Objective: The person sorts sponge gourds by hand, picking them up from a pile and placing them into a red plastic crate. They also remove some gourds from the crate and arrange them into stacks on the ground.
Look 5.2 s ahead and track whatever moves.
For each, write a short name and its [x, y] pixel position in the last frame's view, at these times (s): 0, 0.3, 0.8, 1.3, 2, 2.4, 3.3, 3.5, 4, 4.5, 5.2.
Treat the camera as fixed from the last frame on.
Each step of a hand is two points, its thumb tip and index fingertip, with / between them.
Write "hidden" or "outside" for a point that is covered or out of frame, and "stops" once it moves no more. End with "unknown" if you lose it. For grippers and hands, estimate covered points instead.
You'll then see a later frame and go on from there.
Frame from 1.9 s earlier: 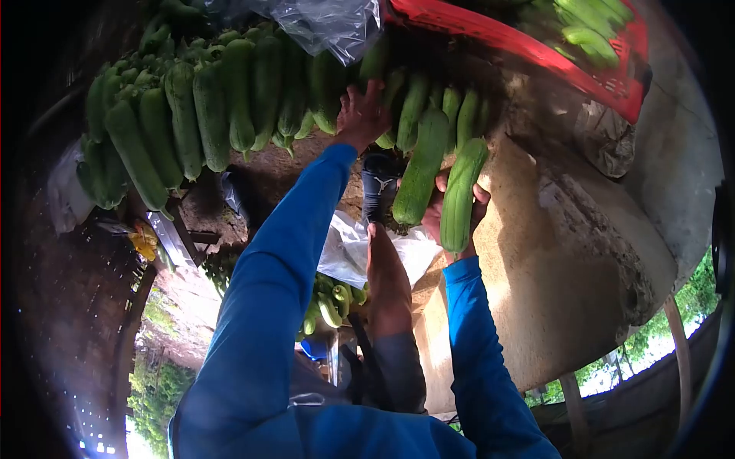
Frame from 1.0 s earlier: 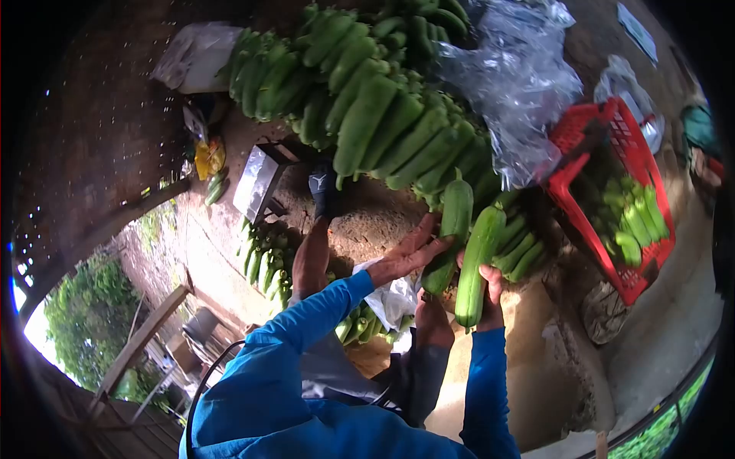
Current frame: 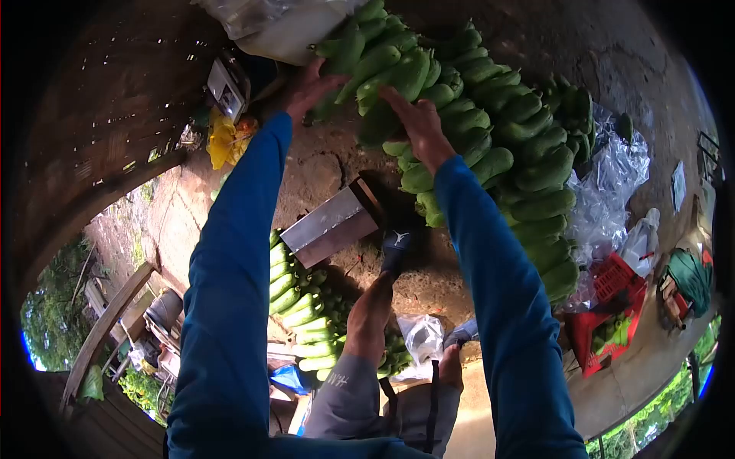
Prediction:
dark green sponge gourd: [340, 62] [369, 37] [356, 37] [356, 37] hidden hidden hidden hidden hidden hidden hidden
long ridged green sponge gourd: [395, 80] [387, 68] [387, 68] [387, 68] hidden hidden hidden hidden hidden hidden hidden
pair of light green sponge gourds: hidden hidden hidden hidden [622, 333] [622, 333] [622, 333] [622, 333] [619, 325] [619, 331] [613, 345]
left hand: [352, 71]/[335, 51] [363, 49]/[357, 35] [382, 72]/[367, 46] [438, 137]/[438, 122] [548, 386]/[550, 384] [562, 378]/[561, 373] [598, 375]/[594, 369] [617, 358]/[618, 346] [631, 323]/[625, 311] [631, 329]/[628, 320] [619, 354]/[619, 342]
right hand: [385, 86]/[390, 92] [376, 78]/[382, 94] [390, 280]/[395, 287] [446, 335]/[443, 345] [528, 391]/[519, 390] [515, 409]/[509, 407] [604, 367]/[601, 360] [609, 357]/[609, 346] [612, 348]/[606, 334] [610, 354]/[605, 338] [609, 358]/[605, 340]

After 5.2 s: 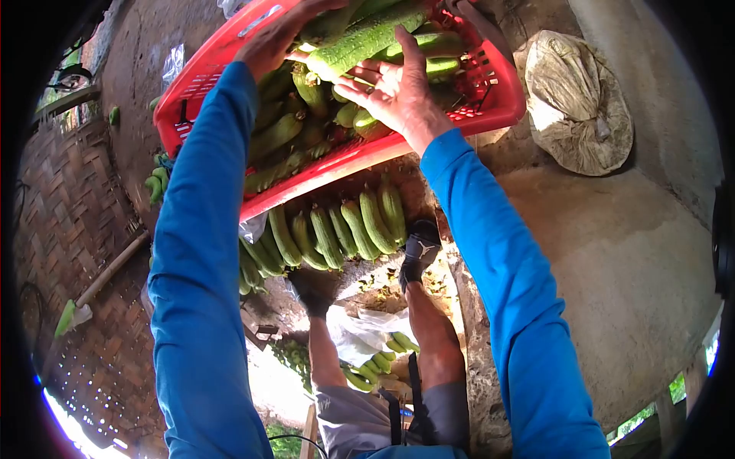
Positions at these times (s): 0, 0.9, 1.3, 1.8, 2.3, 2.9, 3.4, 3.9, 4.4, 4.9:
pair of light green sponge gourds: [350, 32] [223, 168] [225, 320] [270, 365] [313, 377] [394, 372] [402, 357] [401, 349] stops
clear whitish plastic bag: [365, 333] [365, 333] [365, 333] [365, 333] [365, 333] [365, 333] [365, 333] [386, 322] [387, 343] [413, 319]
left hand: [347, 2]/[346, 6] [188, 242]/[204, 214] [201, 354]/[202, 336] [244, 385]/[248, 371] [298, 401]/[301, 381] [385, 372]/[395, 370] [390, 359]/[404, 354] [388, 327]/[390, 313] [406, 363]/[399, 362] [370, 360]/[379, 357]
right hand: [403, 25]/[354, 59] [211, 212]/[242, 192] [216, 351]/[222, 337] [258, 391]/[263, 372] [304, 395]/[299, 377] [384, 386]/[383, 375] [375, 354]/[390, 359] [399, 353]/[410, 353] [402, 353]/[409, 354] [395, 356]/[406, 357]

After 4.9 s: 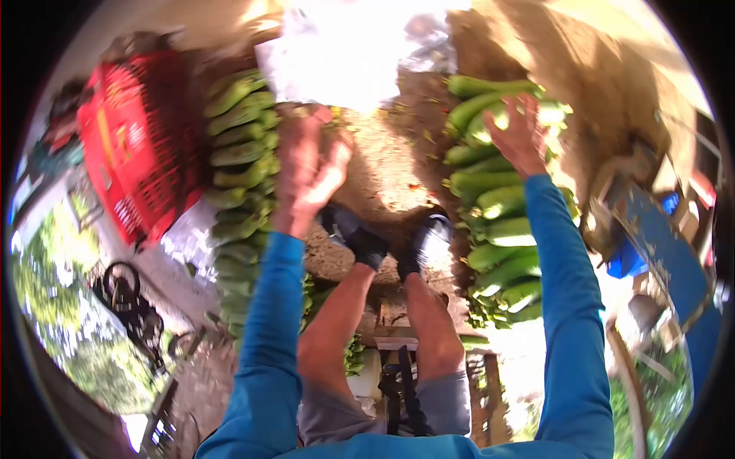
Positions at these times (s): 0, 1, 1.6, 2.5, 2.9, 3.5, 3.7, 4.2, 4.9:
clear whitish plastic bag: [350, 52] [335, 64] stops
pair of sponge gourds, one thick and one slim: hidden hidden hidden [138, 197] [141, 199] [94, 177] [83, 161] [141, 186] [159, 246]
long green sponge gourd: hidden hidden hidden hidden hidden [151, 188] [151, 188] [145, 191] [179, 311]
left hand: [346, 135]/[329, 112] [170, 273]/[179, 270] [135, 218]/[143, 218] [138, 212]/[148, 220] [138, 210]/[150, 218] [139, 211]/[148, 217] [135, 211]/[142, 212] [136, 205]/[156, 209] [181, 330]/[182, 319]
right hand: [488, 112]/[507, 97] [383, 239]/[404, 233] [147, 207]/[151, 201] [148, 188]/[143, 188] [141, 192]/[141, 191] [75, 172]/[85, 171] [67, 148]/[76, 160] [133, 146]/[151, 169] [136, 222]/[158, 234]

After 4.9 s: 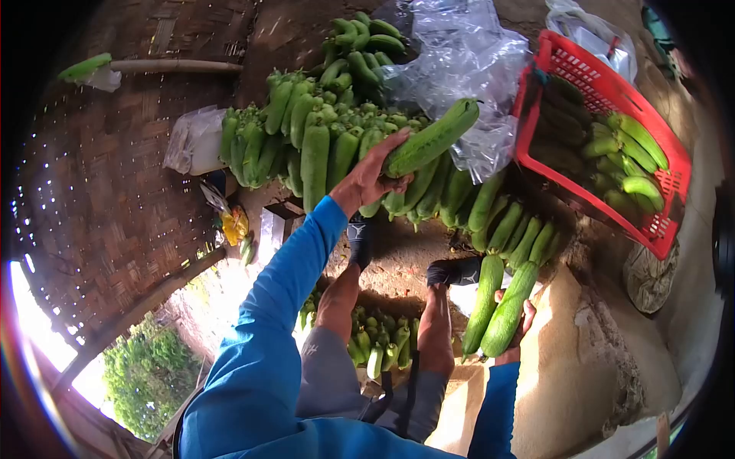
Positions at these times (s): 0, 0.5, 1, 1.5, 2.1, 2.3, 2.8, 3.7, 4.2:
pair of sponge gourds, one thick and one slim: [498, 306] [310, 244] [210, 170] [222, 158] [230, 150] [232, 150] hidden hidden hidden
long green sponge gourd: [431, 139] [266, 184] [208, 161] [221, 144] [221, 144] [221, 144] hidden hidden hidden
plump green sponge gourd: hidden hidden hidden hidden [221, 146] [221, 146] [209, 149] [373, 198] [457, 185]
slender dark green sponge gourd: hidden hidden hidden hidden hidden hidden [219, 153] [400, 236] [481, 194]
left hand: [402, 127]/[419, 146] [235, 193]/[254, 192] [200, 180]/[200, 170] [215, 155]/[221, 151] [215, 167]/[226, 161] [222, 164]/[227, 157] [210, 167]/[217, 161] [367, 226]/[375, 222] [447, 234]/[444, 213]
right hand: [532, 298]/[508, 292] [324, 236]/[315, 233] [193, 154]/[199, 163] [204, 151]/[210, 146] [209, 167]/[218, 168] [214, 174]/[222, 178] [207, 171]/[223, 168] [367, 267]/[390, 248] [460, 219]/[477, 213]

